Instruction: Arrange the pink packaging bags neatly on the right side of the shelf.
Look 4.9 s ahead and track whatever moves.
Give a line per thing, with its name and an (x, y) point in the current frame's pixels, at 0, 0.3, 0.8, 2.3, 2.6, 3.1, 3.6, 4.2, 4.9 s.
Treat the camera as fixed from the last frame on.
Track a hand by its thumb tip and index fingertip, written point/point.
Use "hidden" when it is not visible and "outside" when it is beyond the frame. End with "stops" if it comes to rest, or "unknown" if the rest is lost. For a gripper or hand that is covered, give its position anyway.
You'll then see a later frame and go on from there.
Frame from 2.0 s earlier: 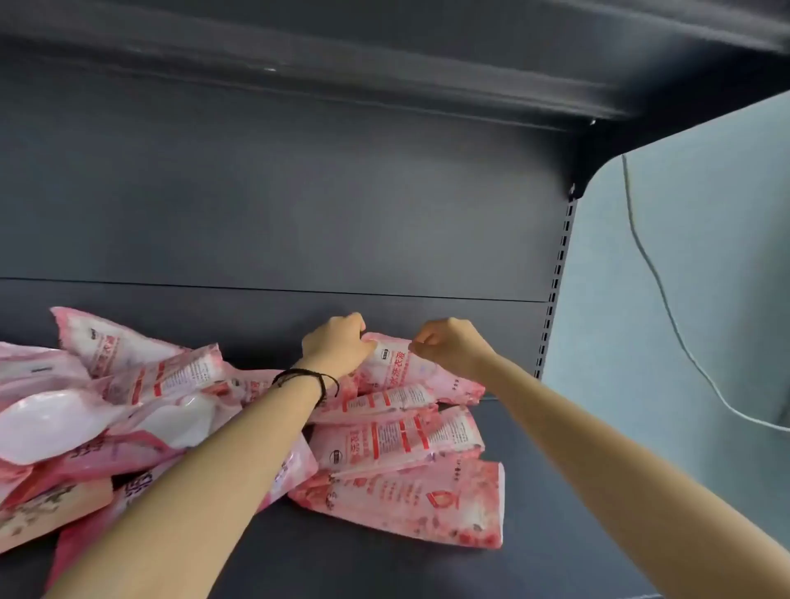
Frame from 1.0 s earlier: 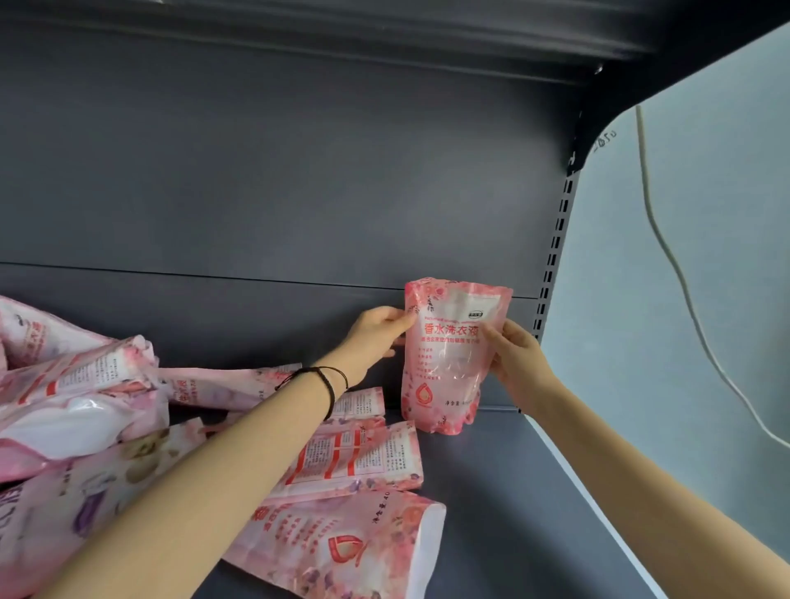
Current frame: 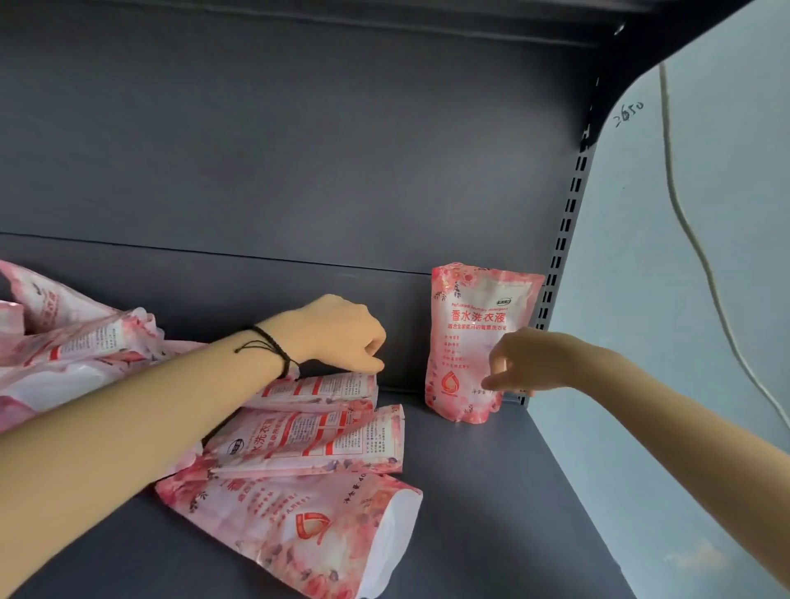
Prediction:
pale pink floral detergent pouch: (315, 393) (315, 393) (289, 383) (389, 294) (478, 339) (499, 372) stops
pale pink floral detergent pouch: (309, 440) (309, 440) (309, 440) (309, 440) (309, 440) (309, 440) (309, 440) (326, 436) (312, 396)
left hand: (387, 362)/(364, 358) (300, 388)/(287, 375) (211, 383)/(210, 373) (337, 192)/(341, 216) (442, 245)/(437, 259) (466, 284)/(458, 304) (355, 397)/(322, 387) (179, 478)/(194, 442) (225, 390)/(231, 383)
right hand: (481, 381)/(498, 381) (388, 390)/(405, 389) (231, 403)/(248, 377) (445, 249)/(435, 255) (532, 302)/(525, 308) (558, 340)/(556, 357) (452, 388)/(477, 388) (221, 484)/(252, 452) (309, 368)/(304, 372)

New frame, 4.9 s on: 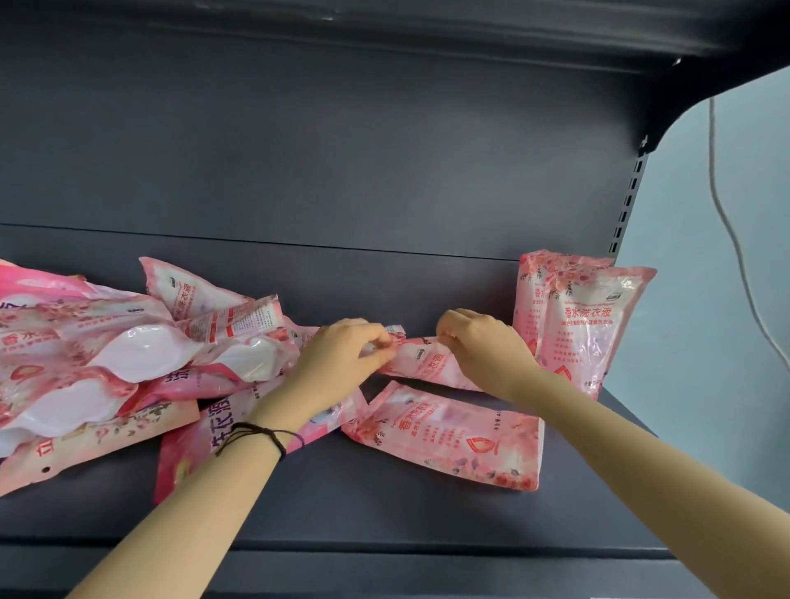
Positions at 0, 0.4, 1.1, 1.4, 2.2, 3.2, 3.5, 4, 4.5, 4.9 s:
pale pink floral detergent pouch: (430, 361) (458, 342) (543, 308) (623, 352) (596, 338) stops
pale pink floral detergent pouch: (451, 437) (451, 437) (451, 437) (451, 437) (451, 437) (444, 437) (452, 437) (460, 367) (449, 365) (595, 379)
left hand: (394, 351)/(391, 346) (422, 294)/(419, 298) (499, 274)/(509, 278) (569, 315)/(581, 322) (527, 378)/(494, 382) (388, 378)/(381, 374) (390, 369)/(379, 365) (409, 295)/(394, 293) (417, 329)/(418, 319) (560, 321)/(555, 301)
right hand: (449, 333)/(442, 337) (454, 320)/(480, 338) (573, 263)/(562, 274) (659, 299)/(638, 312) (641, 403)/(663, 420) (395, 372)/(393, 381) (401, 360)/(400, 365) (470, 265)/(470, 269) (495, 336)/(484, 352) (663, 372)/(650, 394)

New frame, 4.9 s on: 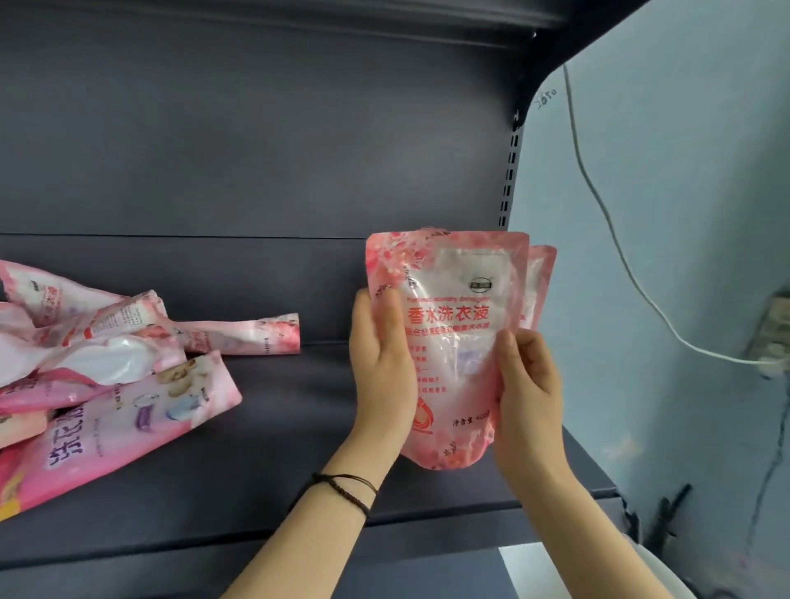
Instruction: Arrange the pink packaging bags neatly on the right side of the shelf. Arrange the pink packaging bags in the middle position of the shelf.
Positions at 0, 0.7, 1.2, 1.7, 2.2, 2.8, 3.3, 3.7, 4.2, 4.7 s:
pale pink floral detergent pouch: (447, 346) (512, 351) stops
pale pink floral detergent pouch: (237, 336) (237, 336) (237, 336) (237, 336) (232, 310) (295, 278) (315, 294) (318, 290) (292, 281) (292, 281)
left hand: (390, 290)/(396, 271) (448, 392)/(415, 395) (212, 340)/(185, 337) (202, 297)/(197, 301) (197, 256)/(199, 250) (263, 254)/(275, 258) (297, 296)/(294, 276) (294, 298)/(294, 300) (151, 384)/(137, 378) (2, 519)/(22, 486)
right hand: (503, 333)/(490, 354) (518, 421)/(542, 434) (315, 329)/(324, 324) (216, 322)/(230, 314) (241, 292)/(255, 304) (321, 255)/(312, 257) (350, 277)/(339, 277) (364, 292)/(367, 296) (278, 347)/(281, 344) (95, 454)/(97, 450)

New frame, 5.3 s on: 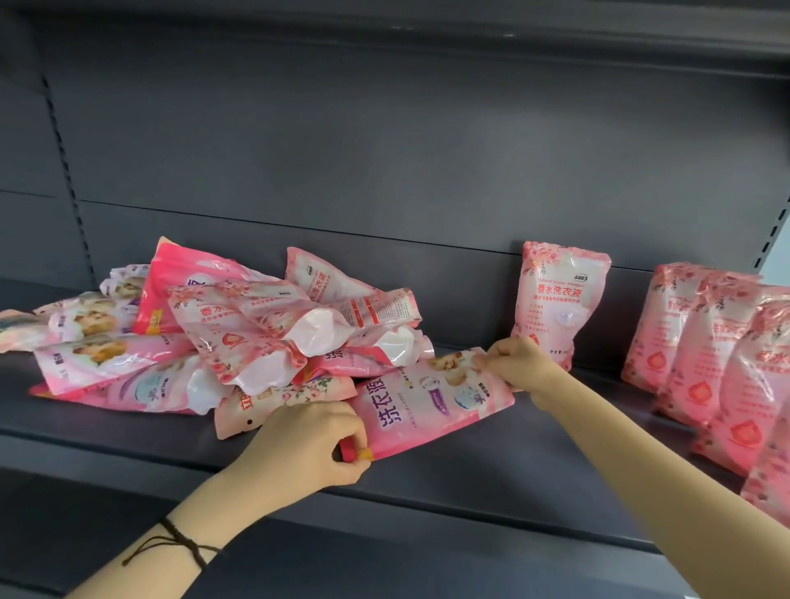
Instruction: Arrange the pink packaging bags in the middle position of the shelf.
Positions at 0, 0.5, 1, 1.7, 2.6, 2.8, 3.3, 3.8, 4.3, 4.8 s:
bright pink pouch with baby picture: (426, 401) (483, 389) (493, 412) (489, 397) (539, 356) (551, 357) (565, 327) stops
left hand: (372, 460)/(360, 451) (429, 391)/(413, 368) (458, 408)/(443, 401) (481, 349)/(481, 332) (510, 347)/(503, 345) (515, 345)/(520, 338) (536, 310)/(542, 308) (558, 349)/(537, 327) (528, 360)/(513, 356) (361, 310)/(329, 308)
right hand: (476, 360)/(483, 376) (523, 307)/(533, 334) (564, 354)/(561, 373) (464, 346)/(463, 358) (590, 316)/(573, 330) (597, 341)/(566, 341) (604, 312)/(587, 317) (586, 348)/(582, 345) (587, 380)/(598, 380) (469, 335)/(489, 330)

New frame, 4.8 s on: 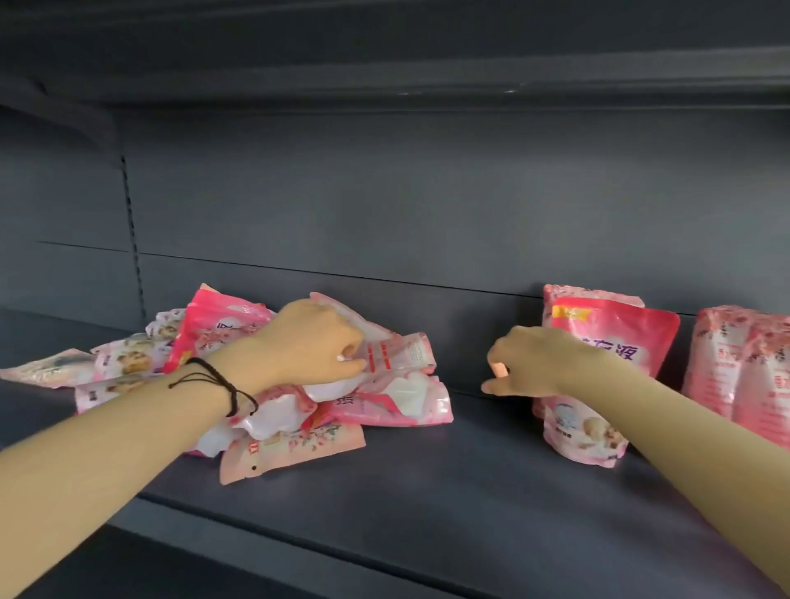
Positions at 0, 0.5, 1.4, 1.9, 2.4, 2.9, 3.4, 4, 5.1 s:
pale pink floral detergent pouch: (305, 358) (305, 358) (319, 363) (301, 331) (335, 360) (552, 398) (603, 418) (629, 415) (608, 377)
left hand: (367, 356)/(336, 353) (267, 318)/(260, 325) (277, 318)/(279, 321) (260, 277)/(287, 285) (310, 287)/(342, 307) (510, 324)/(539, 341) (573, 480)/(542, 381) (592, 486)/(579, 381) (370, 401)/(351, 392)
right hand: (481, 384)/(504, 379) (320, 333)/(346, 346) (317, 323)/(324, 323) (327, 268)/(330, 280) (385, 302)/(364, 323) (606, 335)/(562, 356) (608, 483)/(637, 407) (627, 491)/(651, 397) (491, 431)/(511, 428)

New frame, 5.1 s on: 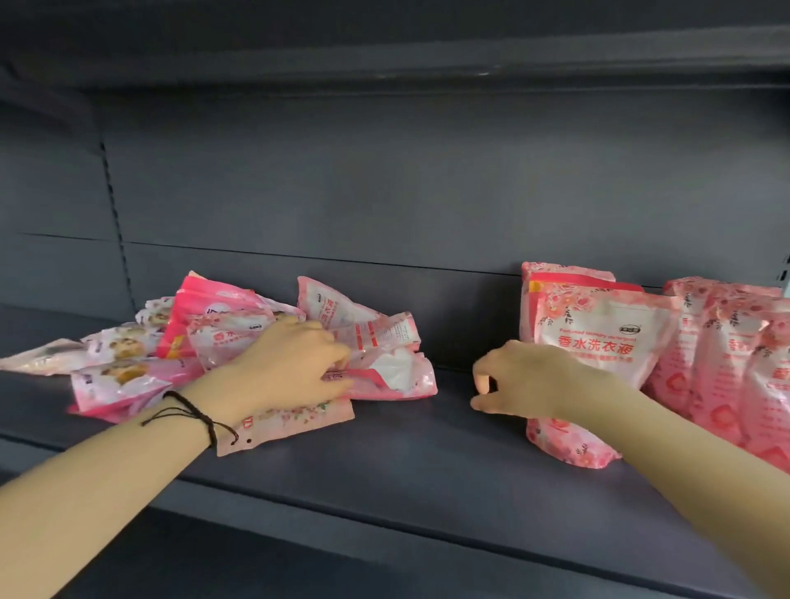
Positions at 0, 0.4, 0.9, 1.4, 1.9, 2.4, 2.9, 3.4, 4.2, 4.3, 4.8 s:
pale pink floral detergent pouch: (333, 306) (333, 306) (333, 306) (338, 308) (344, 255) (316, 244) (450, 354) (618, 416) (633, 410) (629, 412) (626, 397)
left hand: (356, 374)/(338, 367) (267, 315)/(254, 310) (293, 284)/(285, 284) (295, 271)/(296, 265) (310, 228)/(314, 230) (278, 186)/(296, 201) (415, 276)/(435, 292) (574, 339)/(594, 359) (597, 468)/(570, 431) (582, 458)/(559, 431) (420, 388)/(395, 391)
right hand: (468, 397)/(487, 394) (355, 340)/(375, 338) (332, 295)/(358, 293) (329, 272)/(327, 284) (369, 211)/(354, 217) (358, 177)/(340, 185) (495, 335)/(478, 336) (671, 394)/(636, 396) (647, 460)/(658, 458) (650, 461)/(677, 477) (482, 422)/(505, 424)

